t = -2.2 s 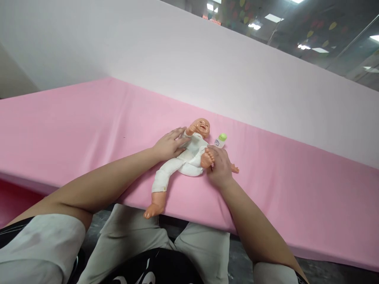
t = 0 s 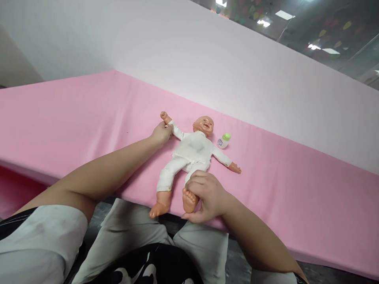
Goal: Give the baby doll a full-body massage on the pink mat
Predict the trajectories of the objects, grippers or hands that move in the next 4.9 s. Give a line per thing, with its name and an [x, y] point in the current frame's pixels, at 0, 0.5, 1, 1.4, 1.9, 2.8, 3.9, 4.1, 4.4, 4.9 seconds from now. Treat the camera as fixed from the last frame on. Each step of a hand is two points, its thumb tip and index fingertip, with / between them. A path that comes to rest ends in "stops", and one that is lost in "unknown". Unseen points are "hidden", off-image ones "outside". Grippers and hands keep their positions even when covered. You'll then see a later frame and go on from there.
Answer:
right hand: [181, 218]/[190, 199] [184, 203]/[186, 186] [195, 169]/[198, 155] [175, 219]/[185, 198] [179, 208]/[184, 185] [172, 230]/[183, 204] [184, 194]/[193, 179] [170, 227]/[183, 202] [171, 226]/[179, 200] [199, 163]/[202, 152]

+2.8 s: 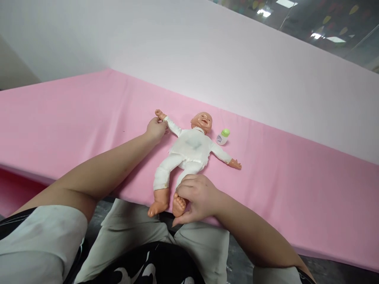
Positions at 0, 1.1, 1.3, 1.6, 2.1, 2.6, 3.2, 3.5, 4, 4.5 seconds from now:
left hand: [169, 120]/[166, 120] [178, 127]/[178, 117] [170, 124]/[166, 119] [176, 125]/[172, 117] [190, 139]/[197, 136] [175, 124]/[171, 119] [185, 135]/[189, 126] [186, 136]/[193, 130] [166, 122]/[157, 112] [167, 128]/[160, 116]
right hand: [170, 229]/[182, 202] [182, 192]/[191, 177] [168, 226]/[181, 201] [168, 225]/[177, 198] [197, 161]/[200, 149] [176, 214]/[183, 190] [185, 182]/[190, 165] [195, 164]/[195, 151] [171, 210]/[179, 197] [202, 157]/[206, 165]

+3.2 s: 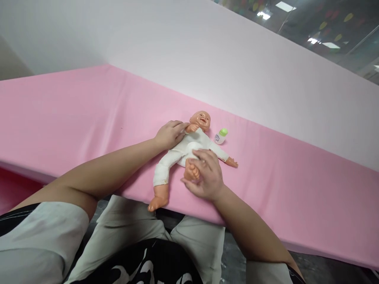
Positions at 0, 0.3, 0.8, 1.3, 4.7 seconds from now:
left hand: [184, 133]/[188, 124] [184, 135]/[192, 129] [164, 120]/[155, 110] [165, 126]/[158, 114] [189, 123]/[185, 121]
right hand: [183, 179]/[188, 163] [193, 162]/[194, 149] [169, 207]/[176, 195] [200, 155]/[204, 163] [199, 143]/[202, 136]

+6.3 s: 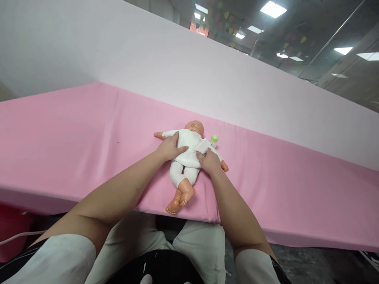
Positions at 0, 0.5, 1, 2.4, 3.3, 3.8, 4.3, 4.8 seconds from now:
baby doll with white cloth body: [189, 151] [186, 151] [186, 150] [186, 151] [186, 153] [186, 155] stops
left hand: [188, 147]/[180, 134] [182, 174]/[183, 142] [175, 172]/[185, 144] [185, 163]/[180, 166] [185, 157]/[187, 156] [185, 158]/[191, 151] [185, 155]/[184, 157] [185, 157]/[188, 153]
right hand: [198, 151]/[201, 152] [184, 164]/[190, 155] [187, 172]/[193, 150] [188, 165]/[187, 168] [191, 159]/[188, 156] [194, 155]/[191, 152] [193, 157]/[187, 156] [191, 158]/[187, 151]

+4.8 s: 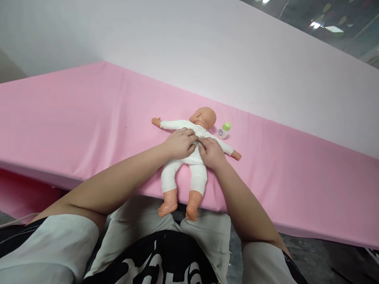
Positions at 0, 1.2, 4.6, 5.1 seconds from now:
baby doll with white cloth body: [194, 145] [193, 145] [210, 161] [209, 153]
left hand: [194, 145]/[197, 141] [194, 141]/[196, 129] [203, 158]/[208, 155] [203, 148]/[204, 146]
right hand: [200, 146]/[196, 138] [198, 145]/[202, 133] unknown

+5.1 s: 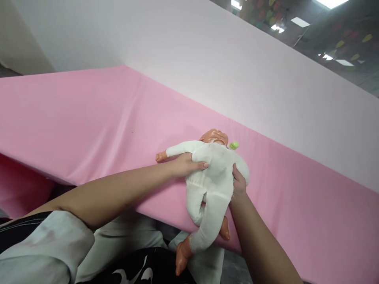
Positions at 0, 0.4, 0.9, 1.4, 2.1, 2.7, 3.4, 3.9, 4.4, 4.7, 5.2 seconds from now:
baby doll with white cloth body: [213, 172] [209, 164] [209, 163] [209, 161] [207, 161] [206, 159] [202, 159] [201, 162] stops
left hand: [208, 167]/[210, 164] [205, 159]/[197, 161] [193, 168]/[201, 167] [196, 175]/[207, 164] [200, 163]/[198, 165] [196, 161]/[195, 162] [211, 126]/[211, 122] [212, 127]/[209, 123] [208, 128]/[207, 121] [213, 128]/[209, 122] [208, 128]/[206, 122]

